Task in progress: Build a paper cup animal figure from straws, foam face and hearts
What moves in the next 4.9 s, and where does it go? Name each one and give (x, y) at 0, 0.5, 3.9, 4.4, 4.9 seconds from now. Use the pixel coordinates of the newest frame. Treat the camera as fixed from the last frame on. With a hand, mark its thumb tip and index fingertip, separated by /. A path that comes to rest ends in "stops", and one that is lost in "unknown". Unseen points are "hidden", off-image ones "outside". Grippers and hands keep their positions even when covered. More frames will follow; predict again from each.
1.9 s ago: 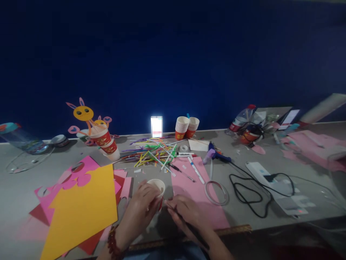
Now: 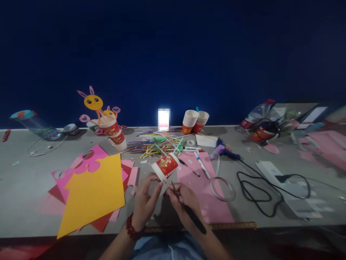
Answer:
red and white paper cup: (165, 166) (165, 168) hidden (138, 189) (143, 183)
black-handled scissors: (185, 207) (184, 202) (178, 202) (182, 204) (185, 217)
left hand: (160, 184)/(161, 181) (163, 185)/(161, 189) unknown
right hand: (169, 190)/(166, 192) (172, 185)/(167, 190) (169, 184)/(164, 195) (169, 187)/(164, 196) (166, 199)/(164, 207)

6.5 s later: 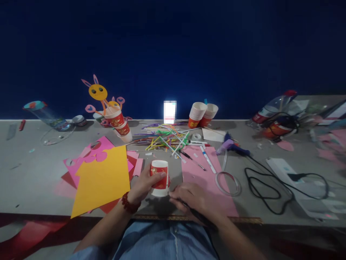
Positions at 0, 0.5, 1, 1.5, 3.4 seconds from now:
red and white paper cup: (159, 178) (155, 178) (159, 188) (165, 186) (163, 196)
black-handled scissors: (190, 209) (187, 196) (192, 207) (195, 198) (195, 201)
left hand: (166, 173)/(163, 167) (163, 184)/(156, 164) (157, 189)/(160, 176) (171, 187)/(170, 170) (166, 180)/(165, 184)
right hand: (172, 198)/(171, 202) (176, 184)/(174, 192) (174, 192)/(171, 193) (179, 183)/(177, 192) (180, 189)/(179, 199)

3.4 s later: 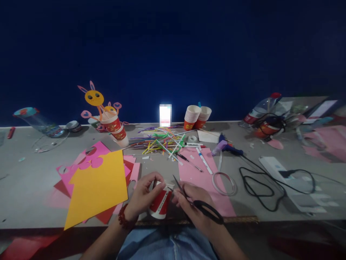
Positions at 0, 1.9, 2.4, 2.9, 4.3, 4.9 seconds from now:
red and white paper cup: (161, 200) (153, 211) (158, 207) (162, 204) (169, 197) (171, 205)
black-handled scissors: (192, 202) (194, 209) (196, 217) (195, 212) (198, 209) (197, 192)
left hand: (164, 183)/(162, 187) (170, 193)/(165, 197) (168, 188)/(165, 192) (165, 187)/(164, 192) (163, 189)/(168, 184) (167, 192)/(166, 195)
right hand: (177, 191)/(177, 202) (176, 205)/(175, 211) (178, 204)/(177, 208) (177, 199)/(176, 210) (181, 194)/(175, 206) (187, 179)/(180, 181)

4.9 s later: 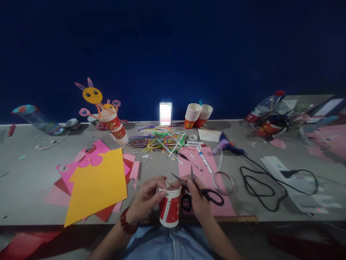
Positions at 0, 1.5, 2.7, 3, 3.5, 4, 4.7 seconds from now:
red and white paper cup: (170, 204) (168, 195) (170, 194) (170, 193) (167, 186) (167, 186) (161, 177)
black-handled scissors: (197, 191) (197, 191) (194, 190) (196, 191) (197, 216) (196, 215) (193, 202)
left hand: (166, 192)/(165, 194) (162, 192)/(163, 171) (167, 192)/(168, 195) (166, 189)/(167, 193) (163, 186)/(164, 188) (164, 186)/(166, 187) (164, 184)/(171, 186)
right hand: (187, 178)/(180, 181) (183, 177)/(181, 186) (183, 175)/(179, 184) (185, 177)/(179, 183) (183, 201)/(176, 198) (182, 200)/(176, 198) (187, 190)/(174, 191)

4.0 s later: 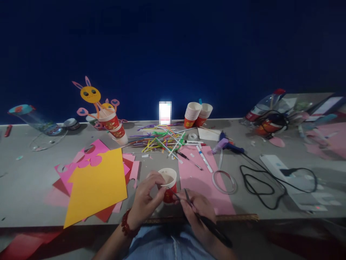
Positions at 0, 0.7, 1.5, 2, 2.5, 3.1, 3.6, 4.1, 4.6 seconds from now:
red and white paper cup: (168, 186) (161, 177) (159, 175) (158, 174) (158, 173) (162, 179) (159, 174) (162, 167) (167, 167)
black-handled scissors: (197, 215) (194, 202) (191, 198) (190, 199) (187, 201) (191, 205) (188, 200) (188, 193) (186, 206)
left hand: (165, 186)/(166, 187) (165, 184)/(171, 186) (163, 181)/(168, 182) (162, 181)/(166, 183) (159, 180)/(162, 182) (161, 182)/(162, 183) stops
right hand: (183, 200)/(177, 198) (188, 189)/(175, 191) (184, 185)/(171, 187) (179, 184)/(170, 190) (176, 185)/(169, 193) (178, 188)/(170, 190) (177, 187)/(167, 191) (176, 181)/(169, 191) (170, 187)/(166, 192)

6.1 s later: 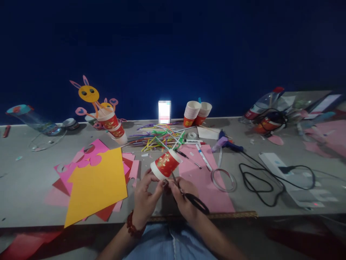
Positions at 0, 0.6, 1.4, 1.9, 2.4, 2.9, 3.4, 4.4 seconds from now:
red and white paper cup: (165, 165) (159, 168) (149, 180) (143, 190) (148, 196) (152, 202) (151, 207) (159, 200)
black-handled scissors: (185, 196) (186, 199) (185, 200) (186, 200) (192, 215) (191, 222) (190, 224) (188, 216)
left hand: (161, 180)/(161, 183) (155, 177)/(146, 156) (154, 191)/(150, 169) (154, 201)/(151, 179) unknown
right hand: (170, 181)/(166, 190) (170, 186)/(168, 193) (170, 185)/(164, 196) (171, 187)/(165, 198) (174, 196)/(167, 196) (171, 204)/(165, 202) (169, 210)/(168, 210) (171, 200)/(168, 204)

